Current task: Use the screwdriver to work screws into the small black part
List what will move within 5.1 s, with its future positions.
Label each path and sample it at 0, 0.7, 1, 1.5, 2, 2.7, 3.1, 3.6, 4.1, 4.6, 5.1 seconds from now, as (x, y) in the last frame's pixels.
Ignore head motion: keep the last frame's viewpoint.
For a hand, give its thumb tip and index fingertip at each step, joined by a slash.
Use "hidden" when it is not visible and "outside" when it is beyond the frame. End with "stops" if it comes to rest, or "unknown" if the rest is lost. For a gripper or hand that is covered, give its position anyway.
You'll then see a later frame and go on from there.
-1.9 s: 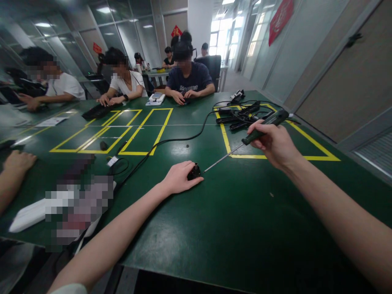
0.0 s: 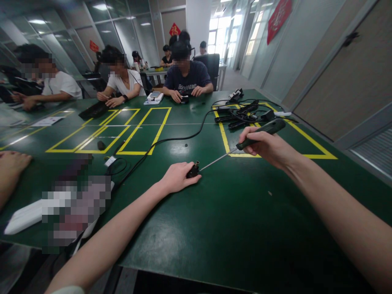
small black part: (193, 171) (192, 171) (192, 171) (192, 171) (192, 172) (192, 172) (192, 172) (192, 172) (183, 165) stops
left hand: (200, 177)/(190, 176) (200, 177)/(190, 176) (200, 177)/(190, 176) (199, 177)/(189, 176) (200, 177)/(190, 176) (200, 177)/(190, 176) (200, 177)/(190, 176) (200, 178)/(190, 177) (191, 170)/(182, 168) (182, 172)/(188, 165) (189, 174)/(192, 167)
right hand: (242, 138)/(242, 143) (235, 135)/(241, 144) (235, 145)/(242, 142) (241, 139)/(243, 140) (238, 144)/(243, 142) (240, 143)/(244, 141) (237, 137)/(243, 143) (237, 140)/(240, 144) (245, 135)/(245, 136) (244, 135)/(244, 136) (244, 136)/(242, 136)

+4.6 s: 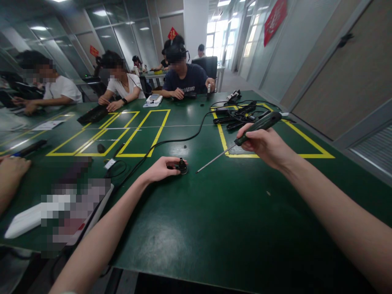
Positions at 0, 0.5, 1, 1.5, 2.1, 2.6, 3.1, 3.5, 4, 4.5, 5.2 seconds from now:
green-handled screwdriver: (243, 140) (240, 139) (235, 142) (234, 143) (235, 146) (234, 144) (235, 145) (236, 143) (236, 142) (236, 143) (234, 144)
small black part: (181, 167) (184, 168) (188, 170) stops
left hand: (181, 173)/(187, 166) (188, 175)/(191, 169) (194, 177)/(191, 174) (190, 177)/(189, 174) stops
right hand: (240, 136)/(240, 137) (239, 137)/(238, 138) (234, 141)/(232, 141) (232, 135)/(230, 141) (232, 134)/(232, 145) (233, 139)/(233, 144) (233, 139)/(234, 143) (231, 136)/(235, 142) (232, 134)/(232, 141) stops

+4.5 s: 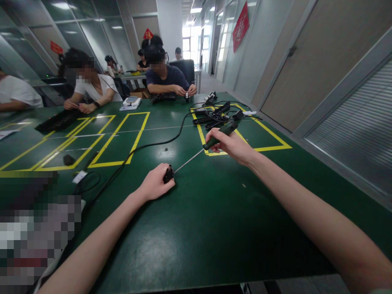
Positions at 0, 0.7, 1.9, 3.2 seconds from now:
green-handled screwdriver: (210, 144) (208, 145) (209, 147) (219, 138)
right hand: (205, 133)/(208, 142) (204, 134)/(207, 141) (204, 142)/(209, 144) (216, 127)/(219, 134)

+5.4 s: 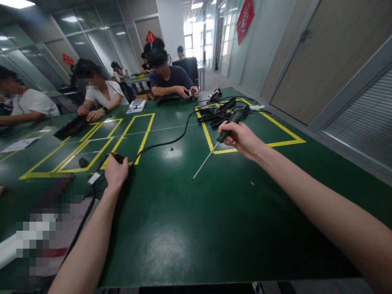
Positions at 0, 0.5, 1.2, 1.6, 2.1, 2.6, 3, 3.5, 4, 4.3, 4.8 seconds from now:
small black part: (118, 158) (167, 161) (187, 178) (185, 176) stops
left hand: (126, 158)/(119, 155) (174, 165)/(170, 157) (192, 186)/(196, 177) (193, 183)/(191, 173) (191, 181)/(190, 174) (192, 180)/(190, 173) (191, 178)/(189, 172) (190, 178)/(189, 171) (189, 178)/(189, 175) (188, 178)/(189, 175) (188, 178)/(187, 178)
right hand: (218, 129)/(221, 133) (221, 126)/(224, 131) (221, 129)/(225, 133) (221, 127)/(225, 132) (220, 129)/(223, 132) (215, 127)/(221, 134) (218, 138)/(222, 136) (217, 131)/(223, 134) stops

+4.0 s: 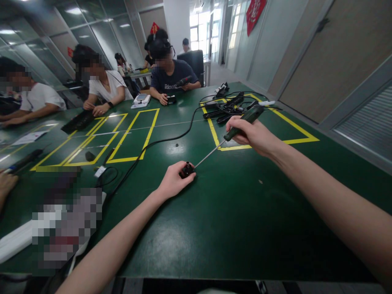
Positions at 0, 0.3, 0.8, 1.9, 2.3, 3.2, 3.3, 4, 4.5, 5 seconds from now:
green-handled screwdriver: (232, 134) (230, 133) (230, 135) (229, 134) (229, 135) (223, 137) (223, 137) (223, 136) (230, 132) (228, 133)
small black part: (187, 170) (189, 171) (189, 171) (189, 171) (189, 170) (181, 165) (180, 164) (181, 165) (180, 168) (177, 166)
left hand: (194, 174)/(194, 171) (193, 174)/(194, 172) (193, 174)/(192, 174) (192, 175)/(192, 174) (193, 175)/(192, 174) (186, 168)/(184, 168) (185, 168)/(184, 167) (185, 168)/(184, 168) (183, 174)/(186, 164) (186, 171)/(181, 167)
right hand: (224, 124)/(228, 132) (226, 127)/(230, 130) (224, 127)/(229, 131) (225, 118)/(229, 131) (225, 125)/(229, 133) (217, 128)/(225, 134) (216, 131)/(224, 134) (223, 129)/(222, 132) (233, 115)/(231, 126) (229, 118)/(228, 128)

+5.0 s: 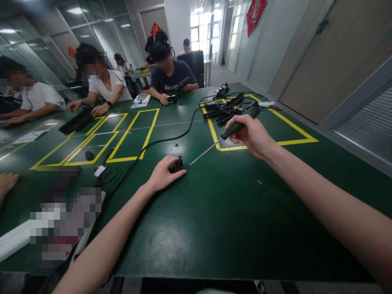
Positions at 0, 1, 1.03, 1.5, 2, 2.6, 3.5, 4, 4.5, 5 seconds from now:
green-handled screwdriver: (227, 133) (221, 137) stops
right hand: (228, 118)/(228, 129) (221, 124)/(220, 132) (222, 124)/(220, 132) (222, 120)/(219, 138) (222, 125)/(221, 136) (222, 125)/(222, 136) (221, 127)/(220, 137) (220, 134)/(220, 137) (218, 134)/(221, 137) (217, 134)/(218, 137)

